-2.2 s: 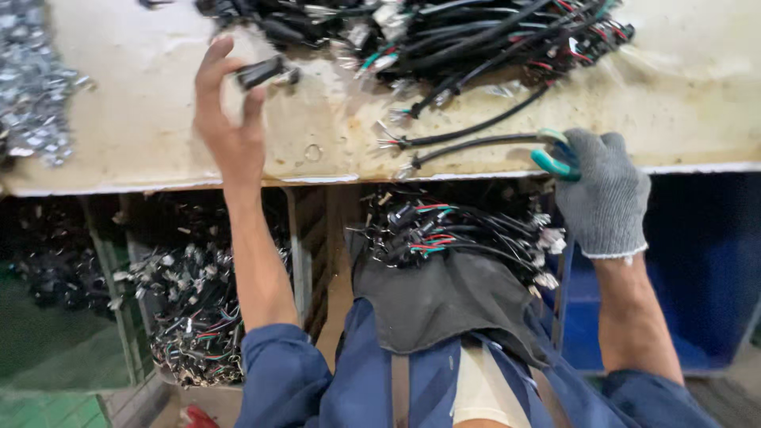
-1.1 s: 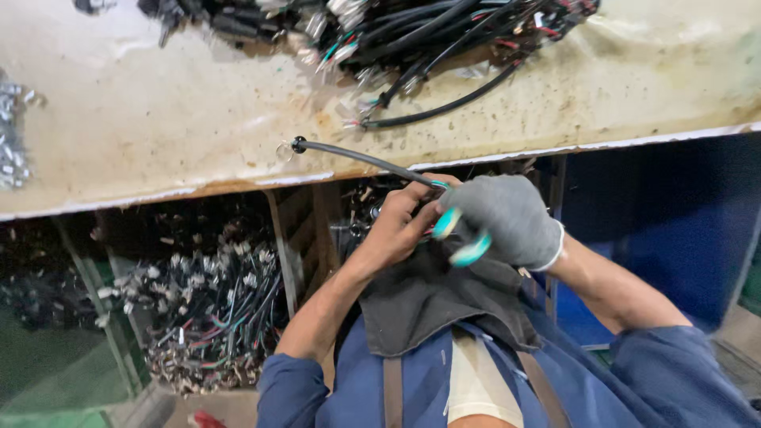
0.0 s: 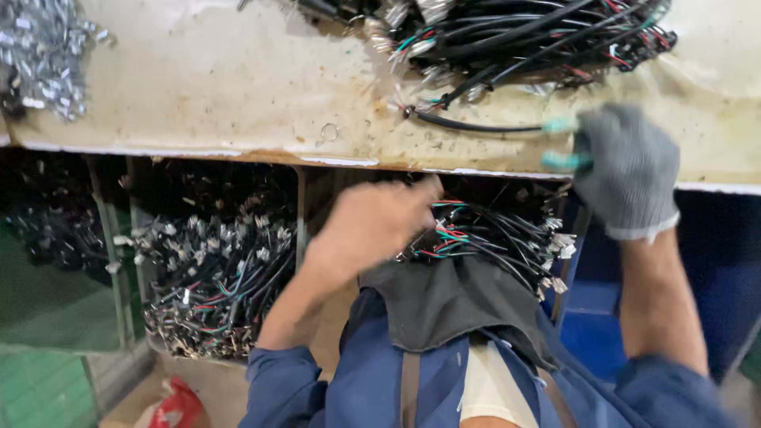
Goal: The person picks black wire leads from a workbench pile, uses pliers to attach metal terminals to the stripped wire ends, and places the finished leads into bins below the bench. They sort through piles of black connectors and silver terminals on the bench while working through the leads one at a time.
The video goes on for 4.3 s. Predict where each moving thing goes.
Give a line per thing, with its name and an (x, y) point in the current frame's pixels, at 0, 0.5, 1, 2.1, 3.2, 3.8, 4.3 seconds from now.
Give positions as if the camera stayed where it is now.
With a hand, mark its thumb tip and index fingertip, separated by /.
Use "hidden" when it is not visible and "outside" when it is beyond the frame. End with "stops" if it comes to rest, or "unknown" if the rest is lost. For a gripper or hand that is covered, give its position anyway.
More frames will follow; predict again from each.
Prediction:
teal-handled pliers: (568, 147) (584, 158) (540, 140) (657, 215) (529, 61) (515, 109) (516, 39)
black wire lead: (485, 128) (505, 121) (451, 116) (388, 181) hidden hidden hidden
black key switch barrel: hidden (328, 35) (444, 187) (454, 218) hidden hidden hidden
bunch of black wire leads: (523, 36) (523, 36) (523, 36) (523, 36) (484, 45) (499, 36) outside
left hand: (415, 211)/(413, 189) (340, 39)/(318, 17) (443, 196)/(454, 163) (450, 215)/(466, 200) (474, 344)/(489, 340) (421, 12)/outside outside
right hand: (573, 130)/(576, 113) (574, 147)/(588, 140) (534, 143)/(538, 117) (540, 214)/(550, 200) (535, 77)/(526, 18) (529, 86)/(537, 50) (534, 41)/outside

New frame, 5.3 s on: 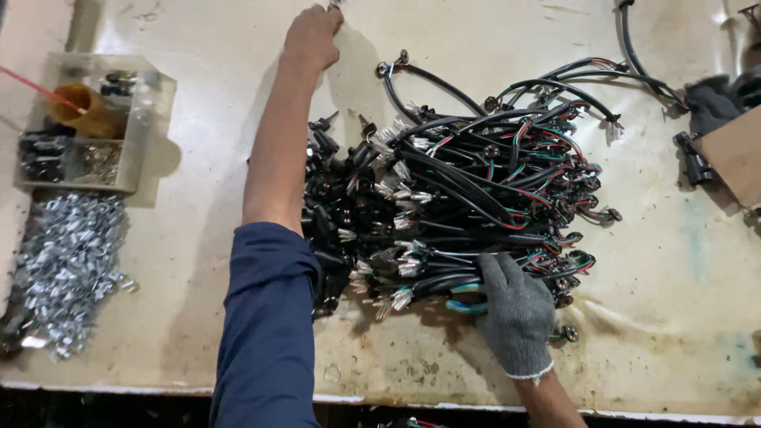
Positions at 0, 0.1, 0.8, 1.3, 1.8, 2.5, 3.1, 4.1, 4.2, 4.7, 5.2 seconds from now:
teal-handled pliers: (471, 298) (471, 291) (451, 355) (539, 317) (518, 410) outside outside (505, 418) (502, 406) (477, 389) (470, 393)
bunch of black wire leads: (476, 264) (475, 261) (477, 326) stops
black key switch barrel: (334, 8) (324, 43) (330, 393) (415, 408) (412, 398) outside outside outside hidden hidden hidden
black wire lead: hidden hidden (424, 334) (448, 345) (450, 347) (395, 389) (395, 412) outside hidden hidden hidden
black wire lead: hidden hidden hidden hidden (490, 418) (490, 418) (490, 418) (434, 381) (432, 380) (411, 380) (418, 365)
black key switch barrel: hidden hidden hidden hidden hidden hidden hidden hidden hidden (301, 298) outside
left hand: (334, 39)/(352, 10) (329, 42)/(351, 15) (334, 410)/(320, 377) (421, 409)/(423, 408) (426, 406)/(417, 375) outside/(464, 423) outside outside (348, 391)/(347, 362) (316, 309)/(302, 285) outside/(437, 414)
right hand: (483, 297)/(488, 256) (487, 288)/(492, 250) (474, 359)/(471, 327) (551, 321)/(547, 295) (523, 388)/(525, 378) outside outside (521, 380)/(519, 365) (513, 391)/(508, 369) (506, 398)/(478, 365) (487, 391)/(487, 370)

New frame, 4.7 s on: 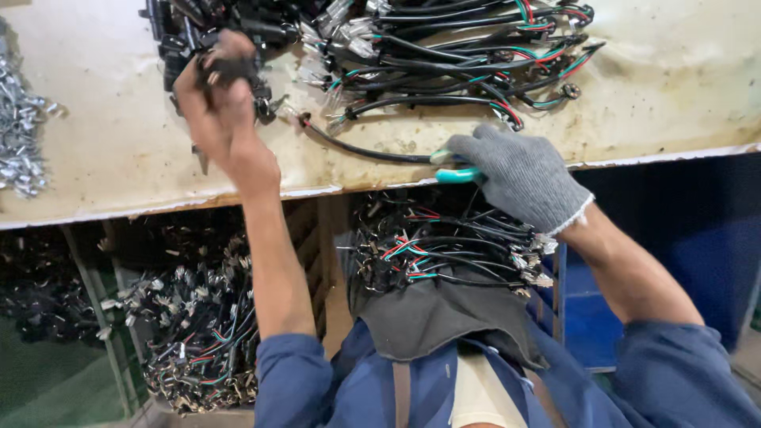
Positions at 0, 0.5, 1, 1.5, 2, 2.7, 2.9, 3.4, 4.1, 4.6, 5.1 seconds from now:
teal-handled pliers: (458, 166) (451, 172) (473, 210) (484, 211) (574, 169) (480, 166) (489, 142) (481, 221) (558, 141) (484, 167) (501, 153)
black wire lead: (380, 156) (387, 140) (364, 158) (366, 172) (379, 192) (463, 267) (463, 267) hidden hidden hidden hidden
black key switch barrel: (231, 71) (412, 208) (417, 220) (418, 227) (427, 246) hidden hidden hidden hidden hidden hidden
black wire lead: (434, 100) (434, 100) (434, 100) (434, 100) (434, 100) (412, 125) (408, 114) (365, 174) (407, 178) (470, 267) (470, 267)
black key switch barrel: hidden hidden hidden hidden hidden (245, 113) (289, 148) (426, 228) (457, 231) (397, 270) (397, 270)
black wire lead: hidden hidden hidden hidden hidden hidden hidden hidden (464, 103) (427, 112) (439, 90)
left hand: (252, 83)/(230, 57) (410, 215)/(415, 192) (431, 223)/(428, 204) (430, 227)/(430, 207) (449, 256)/(444, 217) (266, 110)/(233, 102) (301, 160)/(282, 129) (440, 233)/(439, 200) (438, 261)/(458, 212) (333, 142)/(328, 121) (282, 74)/(262, 56)
right hand: (488, 171)/(459, 141) (468, 169)/(467, 145) (454, 201)/(464, 200) (444, 223)/(448, 222) (471, 197)/(475, 186) (480, 164)/(490, 154) (492, 148)/(497, 129) (450, 217)/(453, 215) (505, 143)/(514, 139) (493, 150)/(497, 122) (508, 159)/(516, 144)

